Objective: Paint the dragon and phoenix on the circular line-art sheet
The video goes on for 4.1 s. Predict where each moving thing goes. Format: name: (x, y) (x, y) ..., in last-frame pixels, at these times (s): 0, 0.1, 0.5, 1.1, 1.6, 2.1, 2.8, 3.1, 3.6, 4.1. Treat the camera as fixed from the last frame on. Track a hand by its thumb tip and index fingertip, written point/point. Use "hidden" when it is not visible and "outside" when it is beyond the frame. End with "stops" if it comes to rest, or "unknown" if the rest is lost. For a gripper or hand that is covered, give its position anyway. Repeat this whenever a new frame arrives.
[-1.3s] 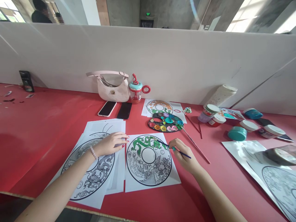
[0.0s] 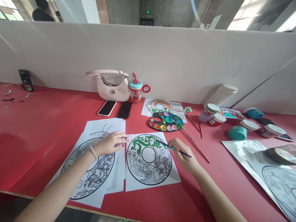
blue-handled paintbrush: (174, 148) (173, 149) (175, 148) (174, 148) (171, 155) (163, 162) (165, 161) (164, 162) (166, 164) (169, 158)
left hand: (122, 144)/(129, 143) (122, 144)/(129, 143) (123, 144)/(129, 143) (122, 144)/(129, 143) (124, 148)/(129, 149) stops
right hand: (176, 149)/(170, 150) (175, 149)/(170, 150) (178, 150)/(172, 147) (177, 150)/(172, 147) (172, 154)/(168, 156) (165, 160)/(164, 168) (167, 161)/(165, 166) (165, 162)/(165, 169) (167, 163)/(166, 169) (169, 158)/(166, 162)

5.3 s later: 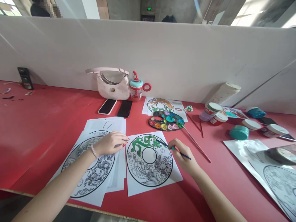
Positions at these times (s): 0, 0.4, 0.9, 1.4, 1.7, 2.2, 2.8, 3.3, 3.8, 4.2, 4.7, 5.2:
blue-handled paintbrush: (173, 149) (176, 148) (173, 148) (174, 149) (175, 149) (176, 148) (180, 149) (196, 136) (194, 135) (194, 135) (190, 144) (180, 149)
right hand: (175, 149)/(170, 150) (175, 146)/(172, 149) (173, 144)/(170, 150) (173, 145)/(170, 150) (175, 144)/(171, 150) (176, 143)/(174, 149) (179, 143)/(176, 150) (198, 132)/(195, 137) (195, 132)/(194, 137) (196, 132)/(195, 137) (196, 138)/(189, 145) (180, 145)/(176, 150)

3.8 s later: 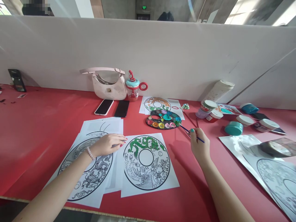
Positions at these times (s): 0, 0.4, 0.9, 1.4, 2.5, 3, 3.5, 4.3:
blue-handled paintbrush: (190, 132) (191, 132) (187, 141) (176, 146) (175, 146) (176, 147) (175, 148) (174, 148)
right hand: (192, 130)/(191, 134) (192, 130)/(191, 134) (192, 136)/(185, 142) (177, 143)/(173, 148) (176, 143)/(173, 148) (176, 143)/(173, 148) (176, 144)/(172, 149) (174, 145)/(171, 149)

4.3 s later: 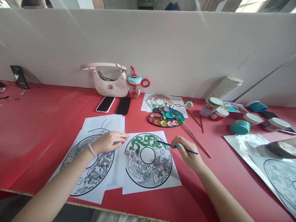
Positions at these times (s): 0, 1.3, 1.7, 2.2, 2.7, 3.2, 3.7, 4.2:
blue-handled paintbrush: (177, 147) (178, 146) (179, 146) (181, 147) (182, 146) (179, 146) (183, 147) (180, 148)
right hand: (177, 143)/(174, 148) (180, 141)/(176, 147) (179, 141)/(176, 147) (181, 141)/(177, 148) (183, 140)/(179, 148) (180, 141)/(178, 148) stops

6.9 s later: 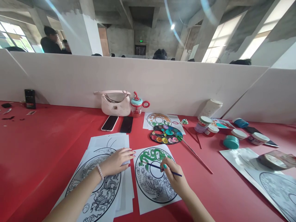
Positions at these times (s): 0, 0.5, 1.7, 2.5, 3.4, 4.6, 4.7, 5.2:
blue-handled paintbrush: (163, 169) (161, 168) (193, 151) (192, 147) (166, 160) (164, 162) stops
left hand: (129, 164)/(136, 158) (129, 164)/(136, 158) (128, 164)/(135, 158) (127, 165)/(135, 158) (131, 169)/(137, 161) stops
right hand: (164, 163)/(163, 171) (162, 164)/(159, 169) (191, 149)/(190, 150) (194, 150)/(191, 148) (171, 160)/(172, 161) (168, 163)/(168, 164) stops

